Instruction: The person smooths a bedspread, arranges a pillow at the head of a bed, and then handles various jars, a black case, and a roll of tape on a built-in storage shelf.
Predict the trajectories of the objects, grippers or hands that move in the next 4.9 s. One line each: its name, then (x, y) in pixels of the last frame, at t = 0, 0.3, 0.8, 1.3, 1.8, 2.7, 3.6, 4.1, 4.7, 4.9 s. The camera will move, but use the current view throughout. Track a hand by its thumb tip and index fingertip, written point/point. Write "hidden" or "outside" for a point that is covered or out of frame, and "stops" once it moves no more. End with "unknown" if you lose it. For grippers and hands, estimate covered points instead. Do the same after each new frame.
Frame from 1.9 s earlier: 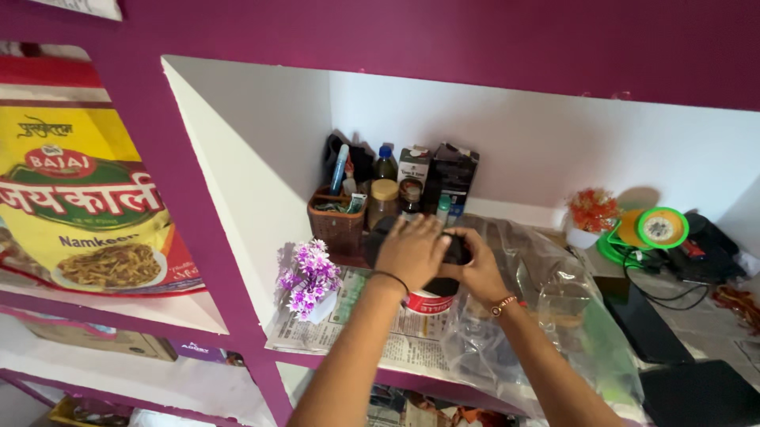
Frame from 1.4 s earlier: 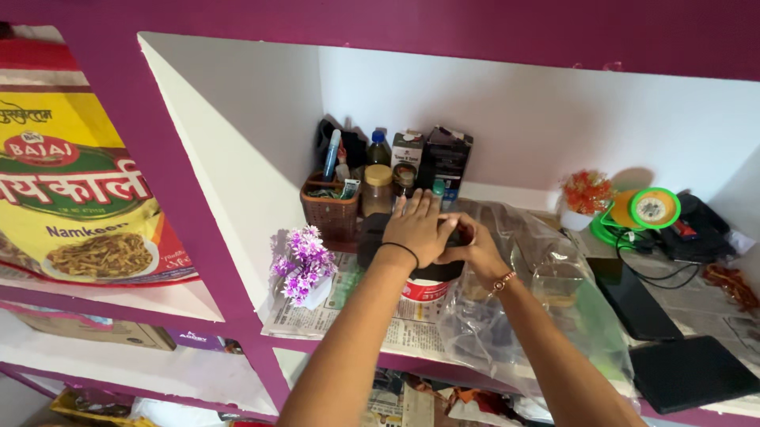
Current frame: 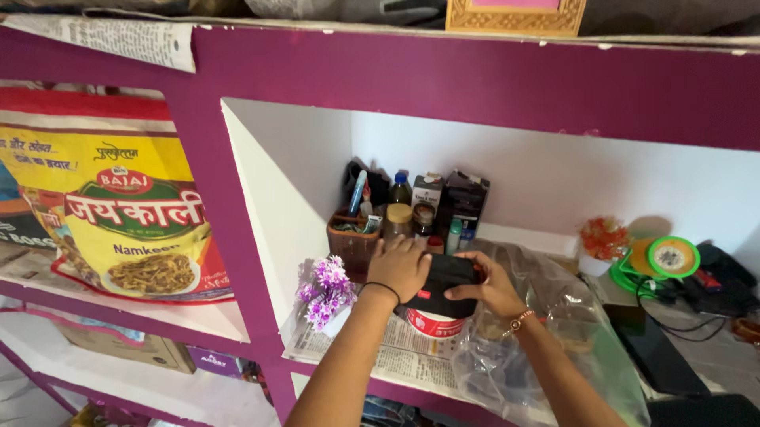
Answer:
black portable speaker: (437, 285) (435, 284) (445, 285) (441, 295) (438, 296) (486, 255) (517, 270) (518, 270) (527, 272) (527, 272)
brown woven holder basket: (354, 241) (352, 236) (352, 243) (358, 251) (358, 256) (405, 273) (404, 261) (448, 283) (457, 285) (450, 286)
long blue tube with pale cap: (357, 192) (357, 192) (357, 192) (357, 192) (357, 192) (404, 213) (407, 196) (471, 213) stops
left hand: (425, 259)/(418, 244) (366, 248)/(357, 235) (353, 261)/(345, 247) (353, 249)/(356, 243) (356, 233)/(356, 231) (402, 256)/(402, 257) (399, 242)/(410, 237) (447, 265)/(456, 260) (458, 270)/(467, 263) (458, 277)/(468, 260)
right hand: (450, 298)/(453, 261) (462, 298)/(459, 261) (477, 298)/(470, 259) (470, 310)/(465, 270) (461, 315)/(459, 270) (483, 267)/(511, 236) (505, 275)/(539, 244) (506, 237)/(520, 220) (507, 228)/(513, 213) (502, 224)/(509, 207)

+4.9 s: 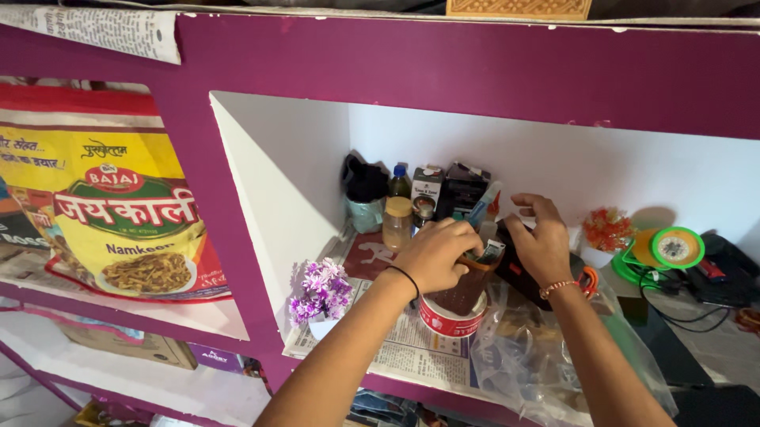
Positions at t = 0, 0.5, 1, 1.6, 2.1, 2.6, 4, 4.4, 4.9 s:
brown woven holder basket: (460, 282) (454, 277) (428, 273) (415, 258) stops
black cloth: (365, 179) (365, 179) (365, 179) (365, 179) (365, 179) (365, 179) (351, 186) (375, 228) (383, 237)
pale green mug: (366, 215) (366, 215) (366, 215) (366, 215) hidden hidden hidden (360, 255) (369, 271)
jar with yellow lid: (398, 222) (398, 222) (398, 222) (372, 208) (374, 216) (371, 212) hidden (374, 205) (374, 205)
long blue tube with pale cap: (482, 205) (468, 205) (450, 211) (422, 204) stops
left hand: (465, 271)/(476, 254) (430, 259)/(447, 250) (427, 253)/(439, 225) (393, 233)/(394, 219) (381, 207)/(385, 202) (385, 197)/(378, 195) (382, 206)/(387, 198) (368, 202)/(373, 195) (365, 270)/(369, 224)
right hand: (509, 216)/(516, 199) (482, 209)/(491, 192) (441, 201)/(452, 177) (396, 228)/(386, 207) (374, 261)/(371, 255) (377, 256)/(386, 238) (357, 222)/(362, 215) (379, 242)/(379, 242) (382, 250)/(381, 242)

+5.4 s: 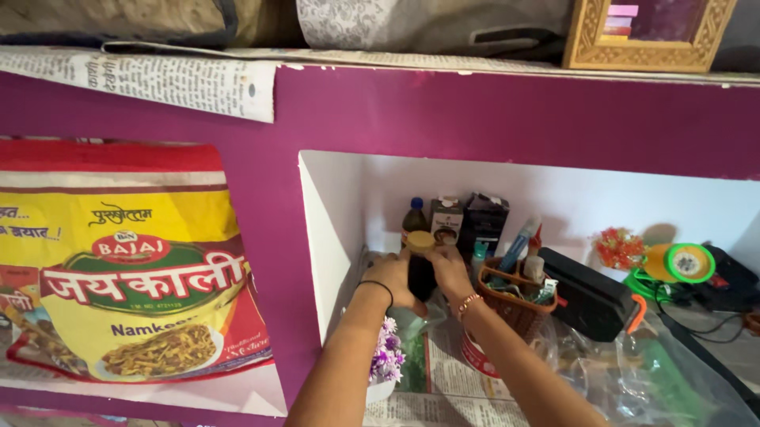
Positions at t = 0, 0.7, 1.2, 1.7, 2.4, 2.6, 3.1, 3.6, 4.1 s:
black cloth: (419, 275) (415, 269) (418, 261) (416, 265) (407, 261) (408, 257) (411, 262) (422, 273) (415, 262)
left hand: (422, 318)/(413, 257) (423, 262)/(415, 249) (425, 238)/(419, 239) (411, 237)/(412, 241) (404, 230)/(402, 236) (397, 221)/(399, 228) (392, 230)/(392, 237) (428, 265)/(416, 266) (406, 239)/(409, 246)
right hand: (428, 252)/(432, 253) (446, 245)/(432, 252) (431, 259)/(428, 245) (436, 259)/(434, 246) (421, 275)/(430, 269) (429, 264)/(435, 254) (441, 255)/(433, 242) (438, 249)/(437, 238) (427, 246)/(420, 243)

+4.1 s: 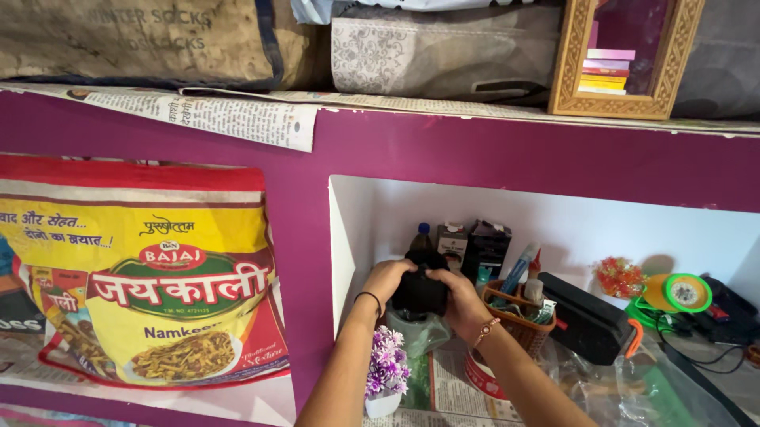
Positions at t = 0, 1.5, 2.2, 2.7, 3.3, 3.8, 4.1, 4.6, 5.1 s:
black cloth: (422, 285) (422, 283) (418, 236) (428, 243) (442, 262) (444, 265) (438, 269) (433, 273) (422, 273)
pale green mug: (417, 331) (419, 312) (415, 278) (413, 285) (430, 299) (432, 302) (426, 307) (420, 307) (412, 307)
left hand: (413, 264)/(416, 270) (416, 258)/(409, 269) (410, 228)/(396, 242) (422, 230)/(403, 245) (436, 251)/(420, 269) (436, 255)/(422, 274) (434, 258)/(417, 268) (430, 261)/(414, 269) (420, 262)/(402, 268)
right hand: (433, 271)/(426, 268) (412, 322)/(433, 276) (422, 284)/(436, 260) (395, 322)/(387, 312) (382, 309)/(375, 302) (373, 320)/(367, 312) (380, 326)/(373, 318) (398, 344)/(390, 335) (425, 332)/(420, 326)

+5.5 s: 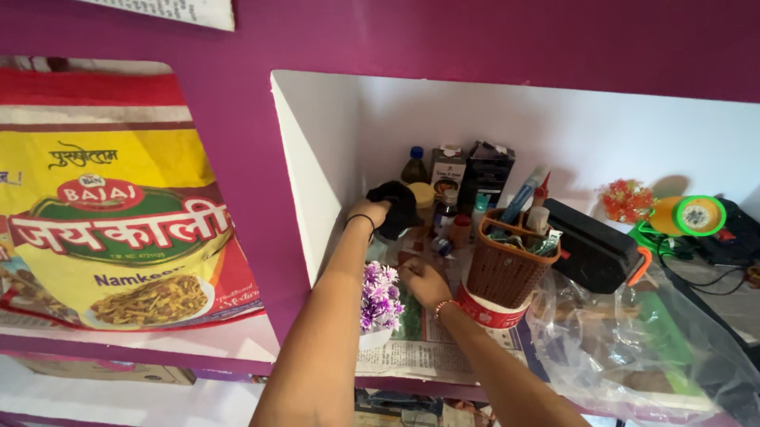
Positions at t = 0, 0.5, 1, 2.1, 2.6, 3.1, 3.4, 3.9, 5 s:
black cloth: (395, 208) (397, 201) (397, 194) (383, 177) (382, 171) (386, 168) (384, 169) (382, 172) (381, 180)
pale green mug: (385, 246) (396, 232) (397, 219) (392, 205) (394, 199) (398, 194) (395, 195) hidden (378, 209)
left hand: (389, 201)/(374, 209) (388, 201)/(373, 204) (376, 190)/(372, 183) (381, 218)/(388, 190) (378, 191)/(384, 184) (376, 189)/(382, 185) (376, 189)/(382, 182) (383, 211)/(384, 190) (389, 244)/(380, 233)
right hand: (402, 271)/(400, 274) (396, 281)/(397, 276) (389, 276)/(396, 276) (390, 271)/(400, 274) (390, 271)/(398, 273) (389, 275)/(396, 275) (389, 274)/(396, 275) (389, 280)/(393, 275) (378, 331)/(364, 292)

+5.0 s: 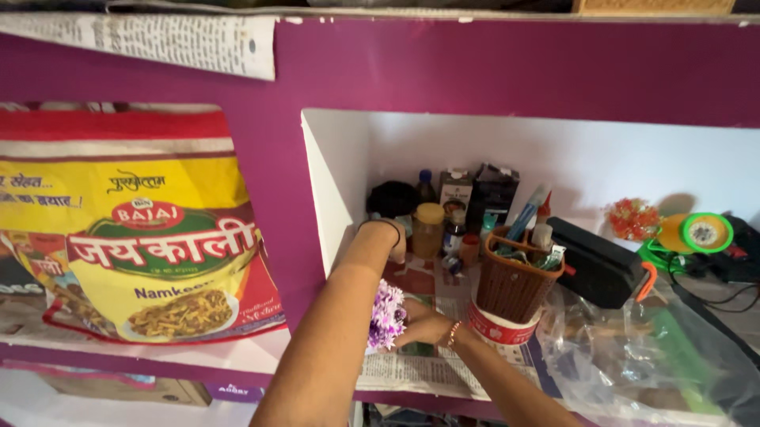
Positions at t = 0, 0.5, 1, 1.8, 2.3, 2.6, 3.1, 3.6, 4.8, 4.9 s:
brown woven holder basket: (518, 278) (518, 278) (502, 304) (464, 301) (425, 315) (434, 319) (437, 326) stops
purple flowers in white pot: (385, 318) (399, 306) (388, 301) (362, 290) stops
long blue tube with pale cap: (526, 215) (526, 215) (518, 227) (494, 244) (461, 271) (461, 287) (476, 280) (477, 265) (477, 280) (478, 280)
left hand: (399, 263)/(390, 253) (449, 272)/(451, 230) (497, 261)/(499, 245) (443, 250)/(460, 249) (429, 259)/(449, 265) (439, 268)/(459, 269) (450, 268)/(469, 267) (471, 288)/(479, 271) (469, 291)/(474, 276) (474, 295)/(473, 274)
right hand: (388, 350)/(375, 311) (394, 335)/(410, 289) (469, 301)/(449, 276) (508, 225)/(510, 222) (469, 279)/(456, 262) (471, 301)/(451, 280) (486, 281)/(473, 269) (480, 260)/(473, 257) (492, 281)/(483, 276) (492, 281)/(488, 279)

